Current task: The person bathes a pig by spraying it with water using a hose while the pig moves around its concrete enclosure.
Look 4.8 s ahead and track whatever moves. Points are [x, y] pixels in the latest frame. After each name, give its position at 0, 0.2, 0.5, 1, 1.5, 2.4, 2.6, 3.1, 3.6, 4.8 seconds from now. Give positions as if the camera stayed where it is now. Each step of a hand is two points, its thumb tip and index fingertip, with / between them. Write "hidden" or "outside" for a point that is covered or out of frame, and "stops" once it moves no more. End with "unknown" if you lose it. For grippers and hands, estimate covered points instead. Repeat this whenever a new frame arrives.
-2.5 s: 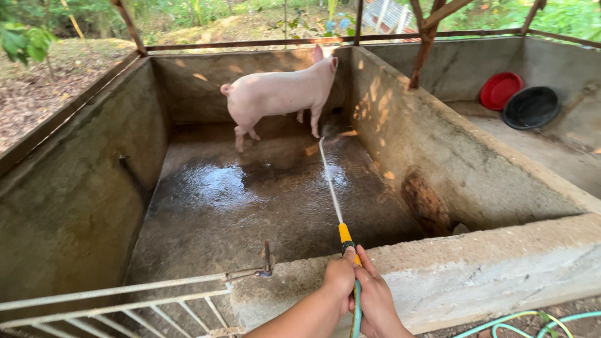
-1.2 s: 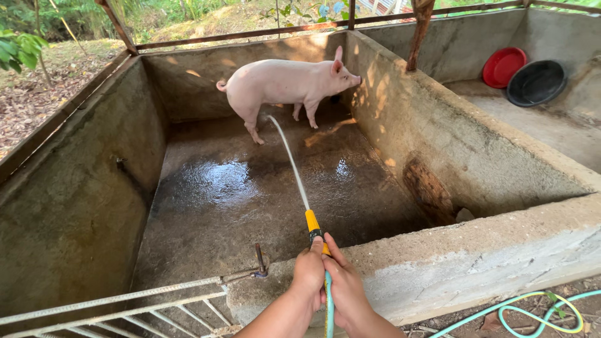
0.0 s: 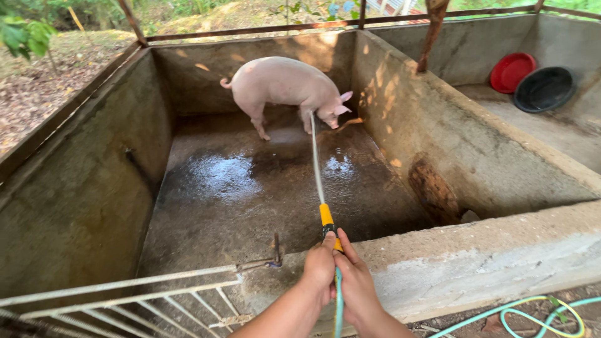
green garden hose with yellow spray nozzle: [329, 228] [308, 229] [313, 221] [288, 229] [287, 234] [315, 225] [316, 226] [322, 232] [329, 231] [364, 231]
left hand: [329, 232]/[342, 248] [312, 235]/[328, 246] [314, 226]/[331, 239] [290, 237]/[311, 246] [291, 241]/[313, 248] [316, 233]/[336, 243] [318, 234]/[337, 246] [322, 240]/[338, 257] [329, 237]/[344, 256] [364, 235]/[376, 257]
right hand: [336, 255]/[337, 234] [327, 251]/[321, 232] [327, 244]/[323, 223] [310, 254]/[303, 234] [309, 258]/[296, 238] [329, 252]/[319, 231] [328, 252]/[320, 232] [330, 259]/[324, 238] [334, 257]/[332, 237] [366, 258]/[366, 237]

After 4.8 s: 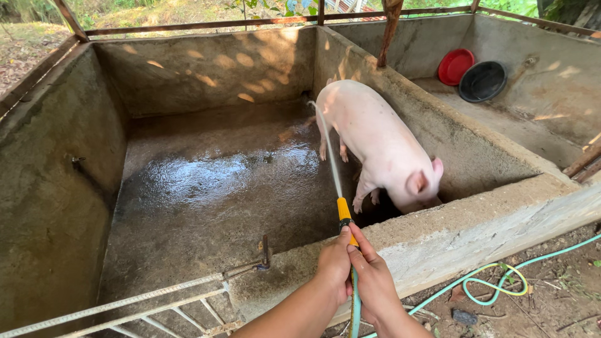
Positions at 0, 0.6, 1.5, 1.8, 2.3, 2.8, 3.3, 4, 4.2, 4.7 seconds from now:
green garden hose with yellow spray nozzle: [346, 223] [329, 231] [339, 228] [333, 225] [329, 228] [319, 232] [333, 224] [336, 222] [328, 230] [314, 227]
left hand: [345, 227]/[358, 247] [328, 238]/[340, 256] [338, 233]/[351, 251] [332, 231]/[345, 248] [327, 233]/[341, 247] [319, 237]/[333, 250] [332, 229]/[345, 245] [335, 228]/[348, 240] [328, 234]/[341, 250] [313, 232]/[327, 249]
right hand: [350, 249]/[347, 229] [338, 256]/[331, 238] [344, 252]/[340, 234] [336, 250]/[334, 232] [329, 248]/[329, 230] [326, 257]/[322, 237] [339, 249]/[336, 230] [342, 247]/[339, 227] [334, 254]/[330, 234] [324, 253]/[318, 232]

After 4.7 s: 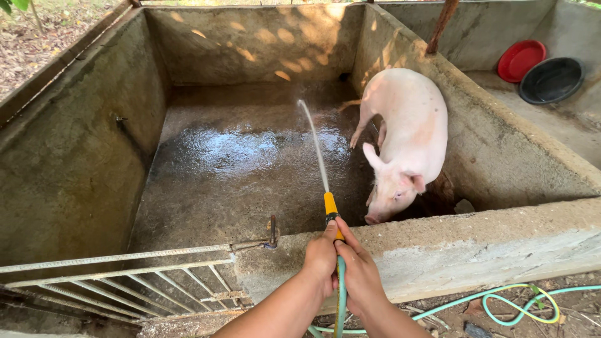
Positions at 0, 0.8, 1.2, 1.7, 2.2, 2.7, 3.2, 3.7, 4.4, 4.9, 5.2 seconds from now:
green garden hose with yellow spray nozzle: [332, 217] [359, 217] [371, 220] [364, 225] [350, 223] [350, 221] [369, 222] [364, 223] [338, 220] [320, 215] [327, 212]
left hand: [330, 222]/[343, 240] [356, 223]/[365, 239] [369, 226]/[379, 241] [361, 230]/[370, 248] [349, 229]/[360, 250] [349, 226]/[360, 245] [367, 227]/[376, 244] [363, 228]/[373, 245] [338, 225]/[353, 243] [321, 224]/[338, 233] [326, 220]/[343, 235]
right hand: [339, 244]/[336, 222] [359, 246]/[359, 224] [373, 248]/[371, 226] [366, 254]/[364, 231] [355, 253]/[353, 231] [355, 250]/[353, 226] [372, 251]/[371, 230] [369, 253]/[367, 231] [348, 249]/[342, 225] [337, 244]/[326, 221] [341, 243]/[333, 219]

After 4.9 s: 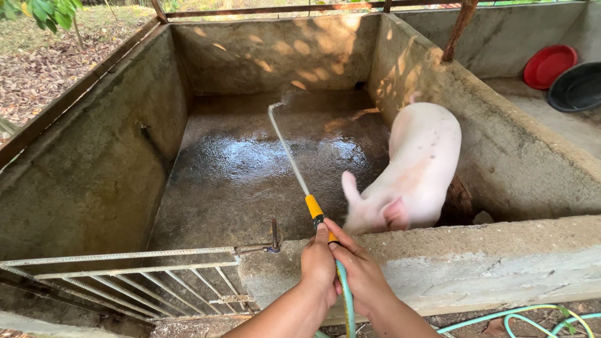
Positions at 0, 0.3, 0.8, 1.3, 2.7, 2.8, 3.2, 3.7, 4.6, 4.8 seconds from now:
green garden hose with yellow spray nozzle: [318, 219] [325, 216] [342, 218] [360, 221] [397, 230] [400, 228] [414, 225] [436, 228] [440, 218] [441, 217]
left hand: [319, 227]/[337, 237] [325, 224]/[342, 240] [340, 224]/[352, 243] [358, 226]/[365, 249] [395, 235]/[403, 259] [399, 235]/[408, 258] [413, 235]/[425, 246] [440, 236]/[450, 255] [445, 225]/[453, 242] [445, 223]/[454, 238]
right hand: [333, 247]/[325, 225] [338, 247]/[331, 223] [347, 249]/[345, 226] [362, 253]/[361, 229] [402, 259]/[398, 237] [406, 258]/[402, 236] [423, 252]/[417, 229] [450, 248]/[440, 231] [453, 237]/[446, 223] [454, 237]/[448, 222]

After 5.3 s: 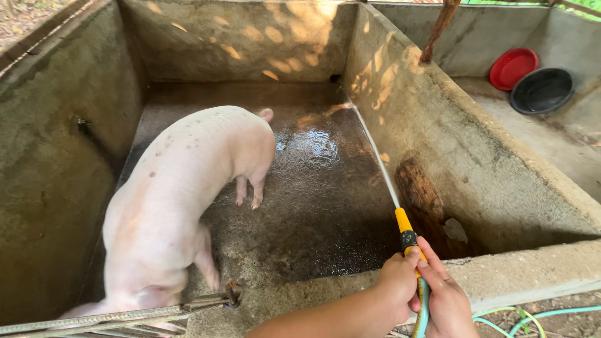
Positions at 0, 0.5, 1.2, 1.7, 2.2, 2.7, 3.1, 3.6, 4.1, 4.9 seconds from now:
green garden hose with yellow spray nozzle: [408, 238] [424, 233] [505, 246] [518, 257] [472, 250] [441, 236] [385, 205] [345, 227] [369, 228] [390, 225]
left hand: [413, 247]/[420, 264] [426, 242]/[434, 258] [506, 260]/[514, 273] [516, 264]/[513, 274] [486, 260]/[492, 272] [449, 249]/[445, 247] [391, 212]/[394, 215] [347, 226]/[359, 227] [373, 228]/[388, 226] [408, 212]/[416, 224]
right hand: [420, 264]/[415, 242] [440, 256]/[430, 237] [521, 278]/[511, 252] [542, 283]/[526, 260] [497, 270]/[476, 250] [467, 247]/[448, 229] [414, 219]/[390, 199] [373, 233]/[350, 221] [396, 238]/[372, 221] [421, 243]/[392, 218]

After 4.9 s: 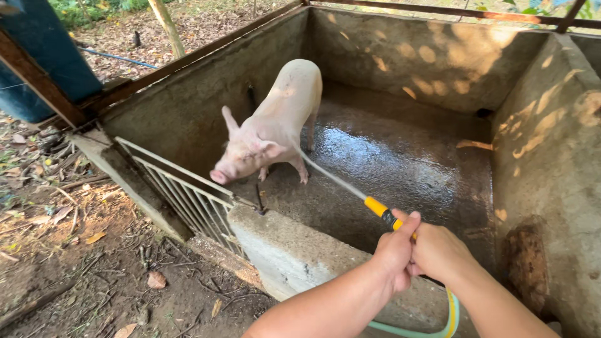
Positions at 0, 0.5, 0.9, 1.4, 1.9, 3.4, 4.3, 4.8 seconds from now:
green garden hose with yellow spray nozzle: [389, 217] [383, 196] [369, 189] [363, 195] [401, 214] [600, 317] outside outside
left hand: [414, 215]/[421, 232] [406, 192]/[418, 209] [393, 183]/[404, 202] [378, 193]/[392, 213] [418, 215]/[438, 233] outside outside outside
right hand: [405, 240]/[393, 211] [407, 224]/[393, 194] [391, 214]/[379, 187] [383, 215]/[374, 193] [424, 245]/[409, 210] outside outside outside

